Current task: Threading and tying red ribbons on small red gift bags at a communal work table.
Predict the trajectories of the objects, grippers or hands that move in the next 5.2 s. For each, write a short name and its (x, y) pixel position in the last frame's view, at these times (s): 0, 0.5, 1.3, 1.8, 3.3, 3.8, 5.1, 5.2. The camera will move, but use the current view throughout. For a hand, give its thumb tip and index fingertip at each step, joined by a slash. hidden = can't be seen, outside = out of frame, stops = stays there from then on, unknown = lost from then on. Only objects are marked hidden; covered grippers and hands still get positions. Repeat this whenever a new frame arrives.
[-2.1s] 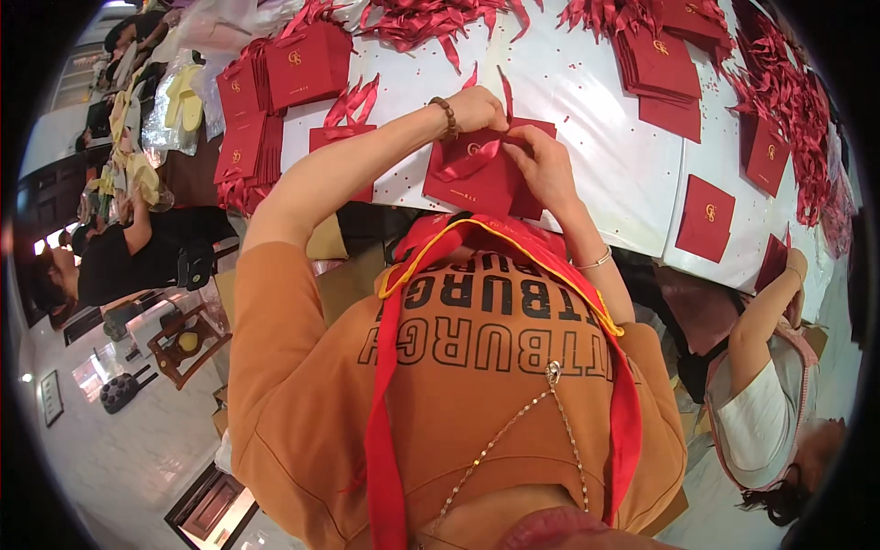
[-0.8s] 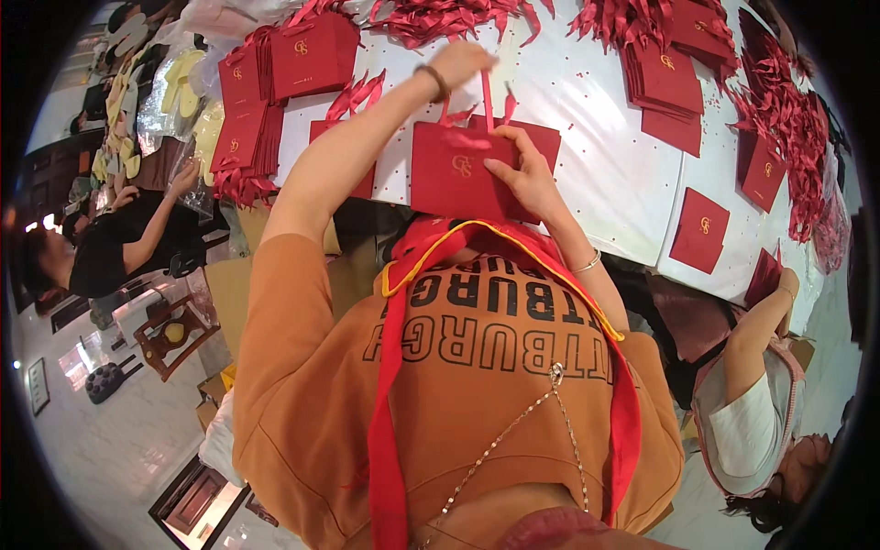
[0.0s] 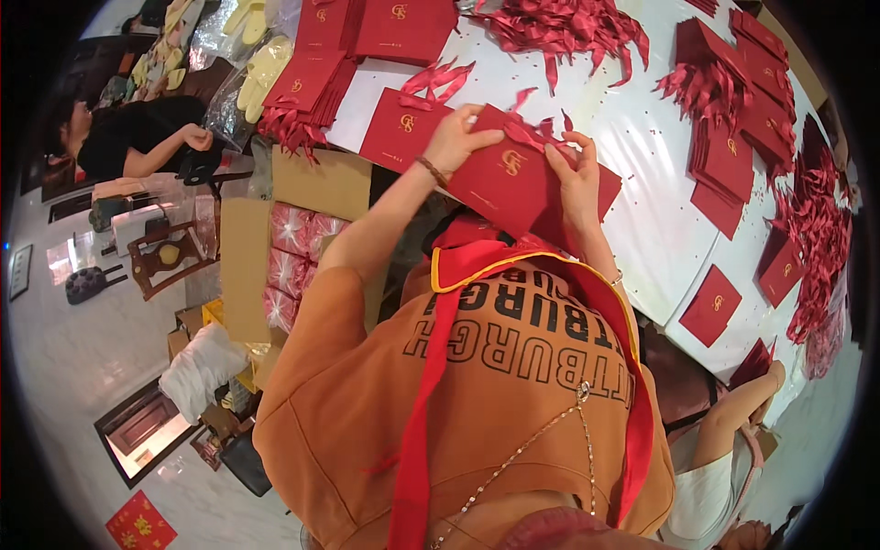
small red gift bag with gold logo: (505, 170) (405, 132) stops
small red gift bag with gold logo: (571, 206) (571, 206) (554, 196) (555, 194) (557, 205) stops
red satin ribbon: (525, 133) (416, 99) stops
left hand: (498, 131)/(494, 117) (398, 105)/(380, 92) (523, 139)/(528, 134) (522, 144)/(525, 137) (554, 158)/(552, 155) (560, 160)/(559, 156) (560, 162)/(557, 147) (561, 162)/(556, 147)
right hand: (553, 146)/(561, 138) (561, 164)/(561, 155) (551, 176)/(570, 152) (556, 178)/(572, 155) (566, 171)/(566, 156) (569, 172)/(567, 160) (566, 176)/(575, 164) (567, 178)/(575, 167)

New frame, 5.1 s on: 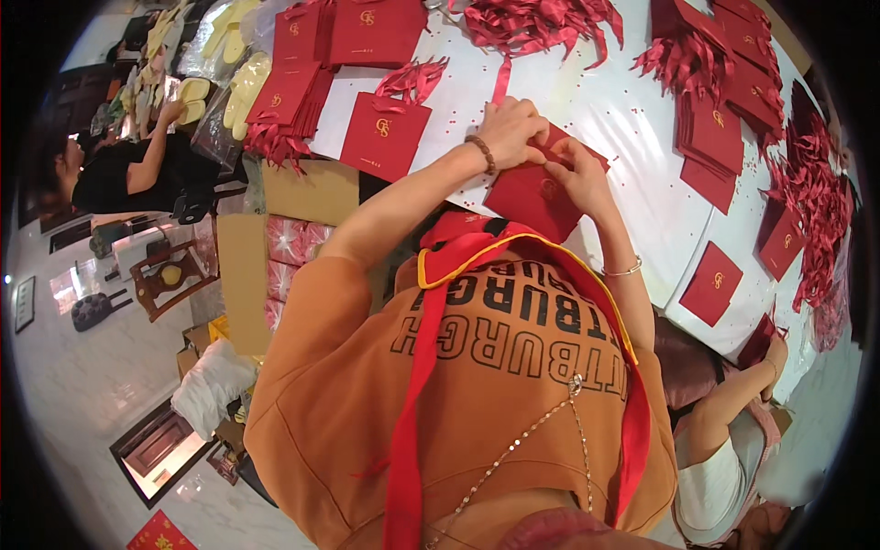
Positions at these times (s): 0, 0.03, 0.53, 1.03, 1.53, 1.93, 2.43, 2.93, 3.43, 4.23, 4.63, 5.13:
red satin ribbon: (502, 82) (503, 83) (498, 156) (501, 162) (497, 149) (504, 174) (494, 179) (486, 157) (488, 157) (494, 148) stops
left hand: (541, 150)/(537, 135) (542, 151)/(535, 136) (524, 161)/(523, 161) (529, 88)/(515, 92) (507, 91)/(504, 90) (557, 151)/(556, 150) (548, 144)/(554, 142) (549, 164)/(546, 164) (556, 164)/(554, 161) stops
right hand: (549, 164)/(557, 151) (549, 166)/(558, 154) (544, 177)/(545, 169) (546, 173)/(544, 163) (547, 167)/(551, 153) (558, 180)/(563, 164) (572, 175)/(578, 163) (564, 172)/(570, 162) (570, 170)/(570, 162) (569, 177)/(566, 160) stops

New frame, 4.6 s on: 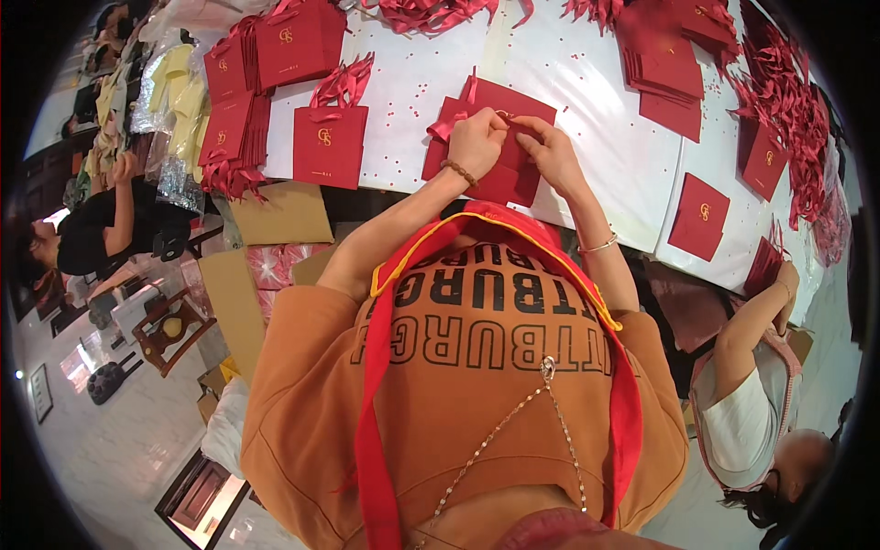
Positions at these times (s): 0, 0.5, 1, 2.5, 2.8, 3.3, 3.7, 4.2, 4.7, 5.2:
small red gift bag with gold logo: (488, 158) (485, 160) (473, 167) (460, 141) (508, 142) (504, 156) (504, 155) (502, 155) (506, 158) (505, 163)
red satin ribbon: (443, 126) (442, 128) (461, 153) (495, 99) (502, 74) (537, 105) (538, 101) (546, 99) stops
red satin ribbon: hidden hidden hidden hidden hidden (471, 17) (434, 98) (415, 81) (406, 78) (409, 109)
left hand: (503, 131)/(501, 128) (502, 129)/(500, 122) (492, 129)/(480, 128) (452, 60)/(461, 54) (483, 95)/(482, 89) (451, 40)/(449, 26) (419, 112)/(421, 106) (471, 74)/(470, 72) (462, 86)/(460, 85) (492, 120)/(494, 114)
right hand: (520, 140)/(515, 122) (517, 142)/(513, 125) (505, 147)/(508, 135) (512, 139)/(520, 128) (548, 114)/(552, 96) (533, 133)/(555, 111) (533, 128)/(566, 111) (507, 125)/(504, 116) (513, 122)/(511, 108) (505, 133)/(511, 112)

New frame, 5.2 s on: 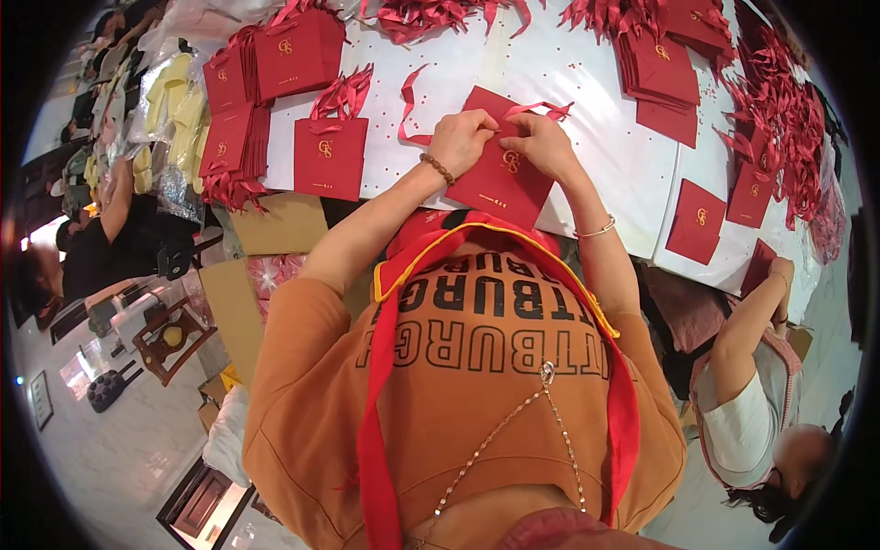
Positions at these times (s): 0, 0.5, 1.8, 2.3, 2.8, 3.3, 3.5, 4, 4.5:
small red gift bag with gold logo: (503, 173) (503, 174) (496, 179) (497, 179) (495, 180) (493, 177) (492, 176) (484, 178) (492, 191)
red satin ribbon: (542, 110) (543, 113) (541, 119) (545, 118) (541, 119) (552, 127) (553, 130) stops
red satin ribbon: (407, 121) (407, 120) (435, 149) (443, 147) (446, 141) (446, 145) (452, 141) (486, 119) (481, 126)
left hand: (489, 130)/(491, 125) (490, 133)/(491, 129) (491, 133)/(462, 128) (490, 131)/(480, 131) (455, 60)/(446, 66) (433, 98)/(420, 95) (447, 96)/(447, 93) (477, 139)/(478, 135) (500, 154)/(498, 150)
right hand: (502, 143)/(508, 121) (501, 144)/(505, 125) (494, 149)/(498, 134) (497, 149)/(493, 136) (495, 147)/(495, 138) (500, 143)/(510, 131) (497, 144)/(509, 133) (507, 163)/(516, 142) (518, 166)/(525, 150)

